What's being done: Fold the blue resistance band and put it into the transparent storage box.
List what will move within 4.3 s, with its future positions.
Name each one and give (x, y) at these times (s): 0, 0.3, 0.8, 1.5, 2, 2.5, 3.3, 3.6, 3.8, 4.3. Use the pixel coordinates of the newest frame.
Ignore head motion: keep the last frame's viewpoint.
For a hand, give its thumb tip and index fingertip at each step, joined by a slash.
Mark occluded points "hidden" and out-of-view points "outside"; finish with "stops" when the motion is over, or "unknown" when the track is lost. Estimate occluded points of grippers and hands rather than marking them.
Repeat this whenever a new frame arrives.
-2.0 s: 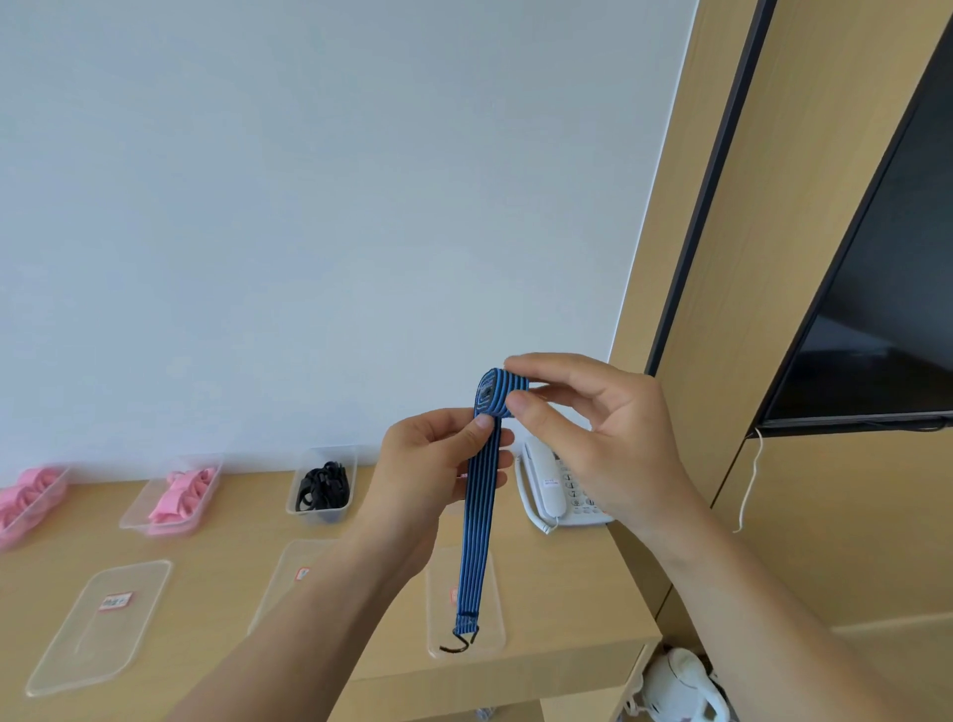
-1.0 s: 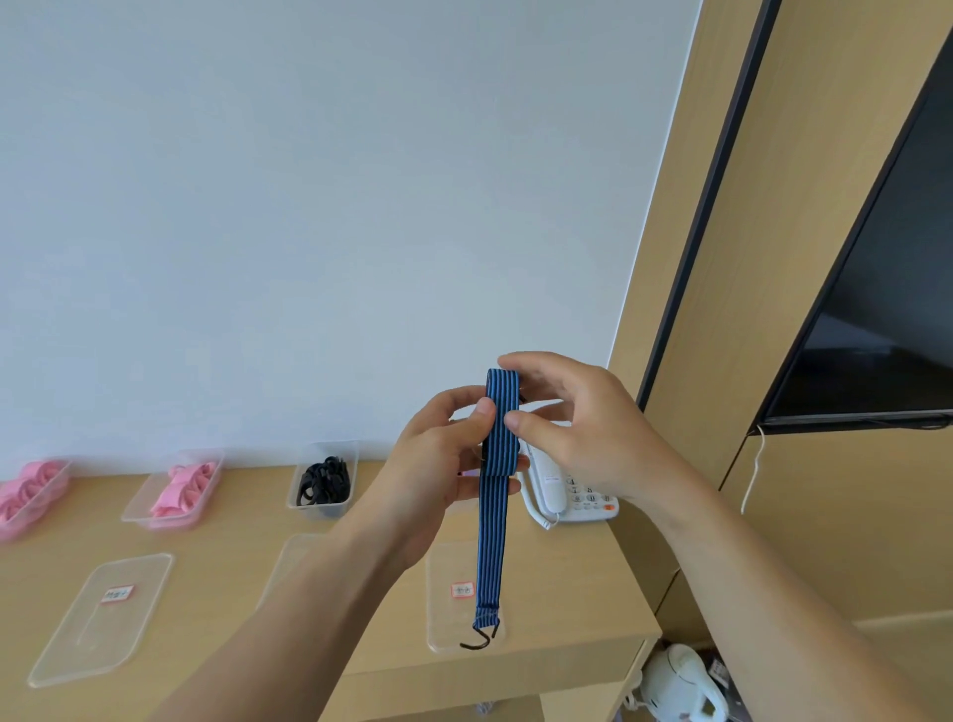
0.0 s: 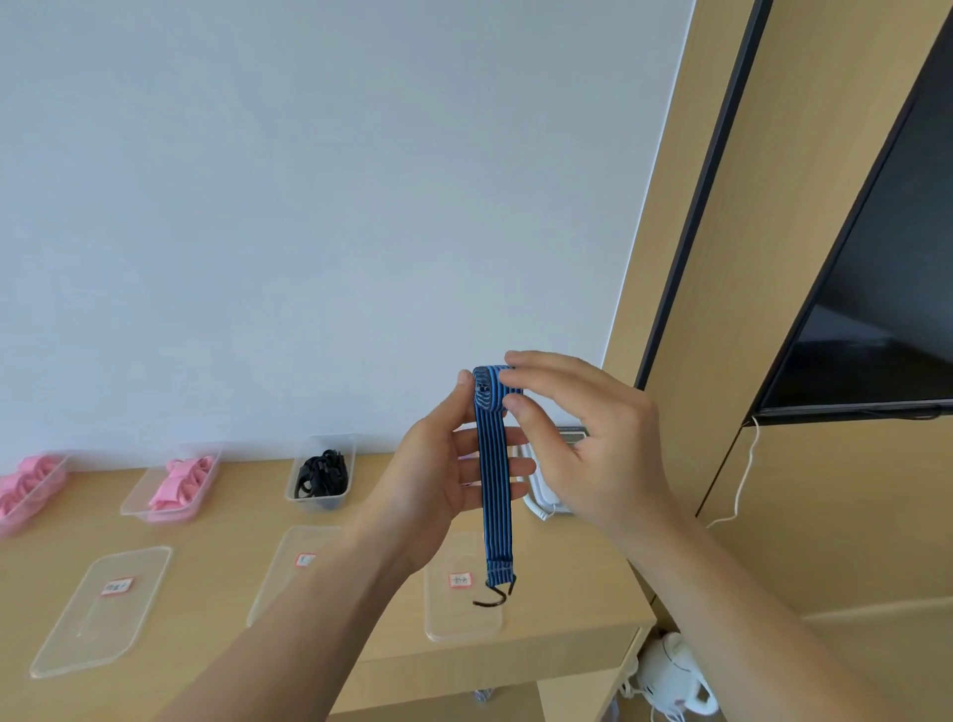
blue striped resistance band: (493, 447) (487, 455) (489, 455) (502, 421) (478, 435) (463, 436) (381, 507) (376, 514) (400, 483) (463, 440)
left hand: (476, 374)/(518, 415) (478, 372)/(521, 415) (488, 394)/(521, 412) (481, 402)/(518, 455) (468, 378)/(517, 411) (479, 399)/(480, 382) (377, 458)/(395, 480) (385, 479)/(397, 498) (408, 461)/(413, 471) (434, 456)/(425, 464)
right hand: (525, 389)/(513, 370) (509, 433)/(504, 430) (511, 403)/(499, 369) (527, 374)/(521, 329) (513, 414)/(501, 393) (497, 485)/(482, 481) (398, 558)/(392, 539) (403, 531)/(396, 509) (399, 484)/(406, 470) (468, 455)/(457, 442)

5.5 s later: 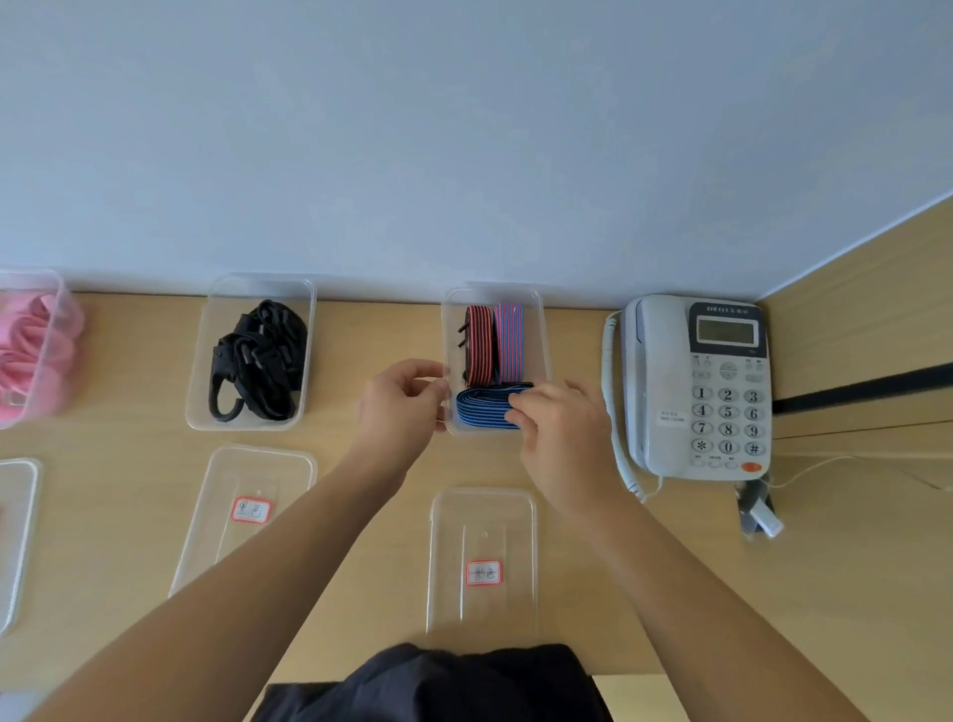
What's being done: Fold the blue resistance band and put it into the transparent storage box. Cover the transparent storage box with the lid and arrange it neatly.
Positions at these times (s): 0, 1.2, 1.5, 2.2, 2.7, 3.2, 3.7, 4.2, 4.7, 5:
blue striped resistance band: (493, 406) (472, 405) stops
clear labeled plastic lid: (482, 570) (447, 497) (488, 368) (493, 360) (494, 360) (494, 361) (491, 369) (492, 355) stops
left hand: (433, 387)/(449, 377) (373, 380)/(386, 375) (433, 333)/(439, 339) (452, 329)/(443, 329) (450, 328)/(447, 287) (437, 338)/(448, 291) (449, 338)/(453, 281) (449, 324)/(436, 288) (259, 397)/(271, 375) (97, 488)/(104, 463)
right hand: (527, 415)/(520, 421) (391, 520)/(431, 445) (445, 368)/(487, 311) (430, 375)/(486, 299) (434, 383)/(488, 305) (482, 340)/(523, 293) (475, 347)/(508, 294) (436, 384)/(506, 326) (405, 386)/(448, 357) (156, 558)/(217, 497)

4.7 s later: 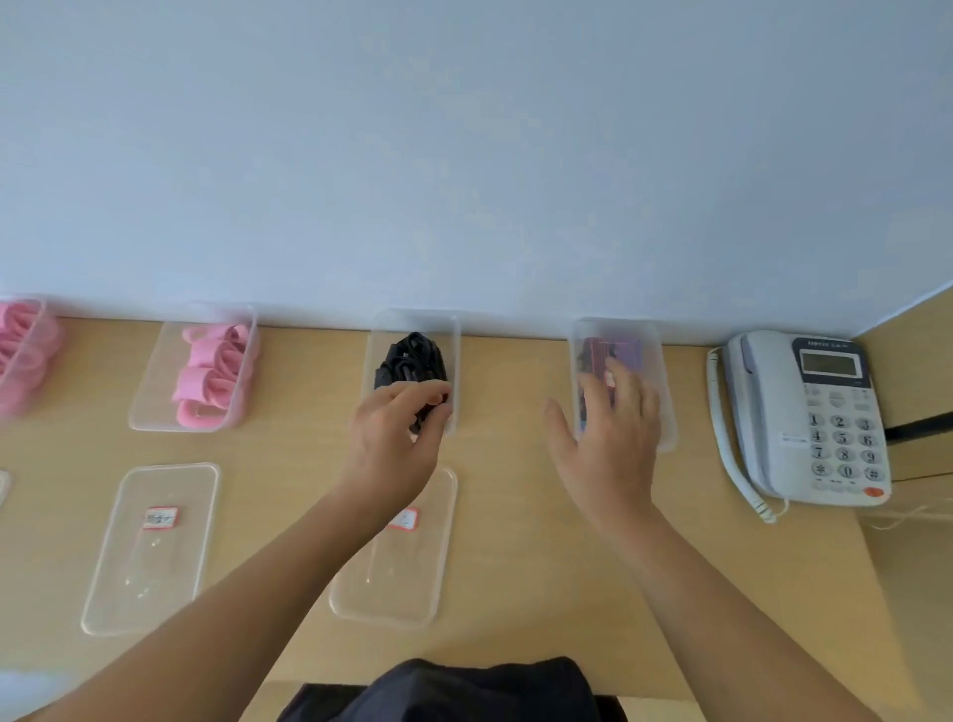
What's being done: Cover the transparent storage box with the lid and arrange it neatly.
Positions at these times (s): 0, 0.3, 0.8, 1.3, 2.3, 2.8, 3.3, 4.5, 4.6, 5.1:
clear labeled plastic lid: (396, 543) (396, 543) (333, 534) (409, 370) (412, 392) (410, 393) (410, 387) (412, 374) stops
clear labeled plastic lid: (152, 545) (152, 545) (152, 545) (152, 545) (152, 545) (152, 545) (152, 545) (164, 541) (155, 546) (183, 377)
left hand: (439, 404)/(444, 388) (288, 484)/(296, 462) (242, 474)/(251, 455) (360, 339)/(370, 345) (377, 370)/(370, 366) (377, 359)/(371, 318) (372, 364)/(371, 320) (20, 504)/(28, 478) (16, 502)/(28, 476) (70, 371)/(93, 377)
right hand: (553, 401)/(586, 378) (329, 552)/(373, 501) (259, 596)/(305, 520) (344, 380)/(401, 331) (344, 405)/(403, 345) (396, 361)/(430, 328) (346, 417)/(413, 361) (57, 574)/(130, 503) (42, 581)/(117, 515) (91, 393)/(152, 340)

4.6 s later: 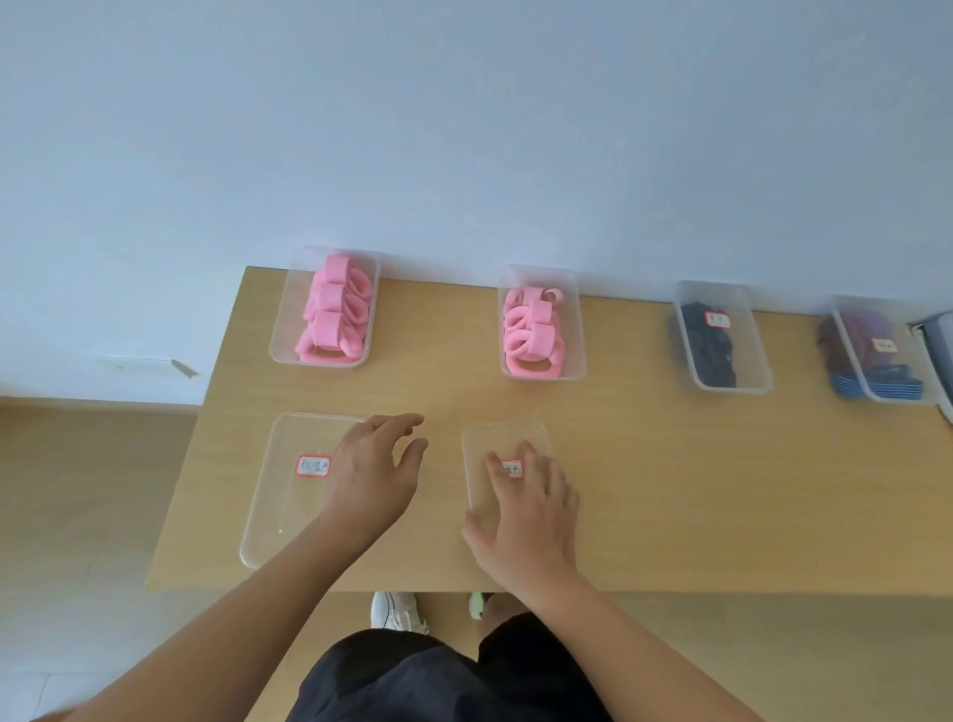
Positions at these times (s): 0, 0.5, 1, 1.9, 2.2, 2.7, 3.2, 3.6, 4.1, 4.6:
clear labeled plastic lid: (509, 485) (543, 332) (540, 325) (541, 333) (545, 331) (539, 320) stops
clear labeled plastic lid: (302, 488) (302, 488) (302, 488) (302, 488) (302, 488) (302, 488) (324, 488) (303, 407) (341, 314) (342, 327)
left hand: (415, 441)/(417, 418) (481, 320)/(486, 327) (509, 301)/(506, 312) (501, 310)/(503, 269) (504, 310)/(507, 269) (456, 302)/(452, 278) (215, 394)/(220, 369) (177, 342)/(197, 347) (288, 278)/(295, 282) (296, 298)/(295, 246)
right hand: (466, 510)/(491, 455) (496, 341)/(528, 296) (501, 328)/(527, 287) (502, 319)/(540, 273) (502, 331)/(541, 284) (492, 343)/(538, 299) (227, 508)/(283, 446) (211, 419)/(271, 349) (269, 305)/(325, 262) (273, 318)/(322, 267)

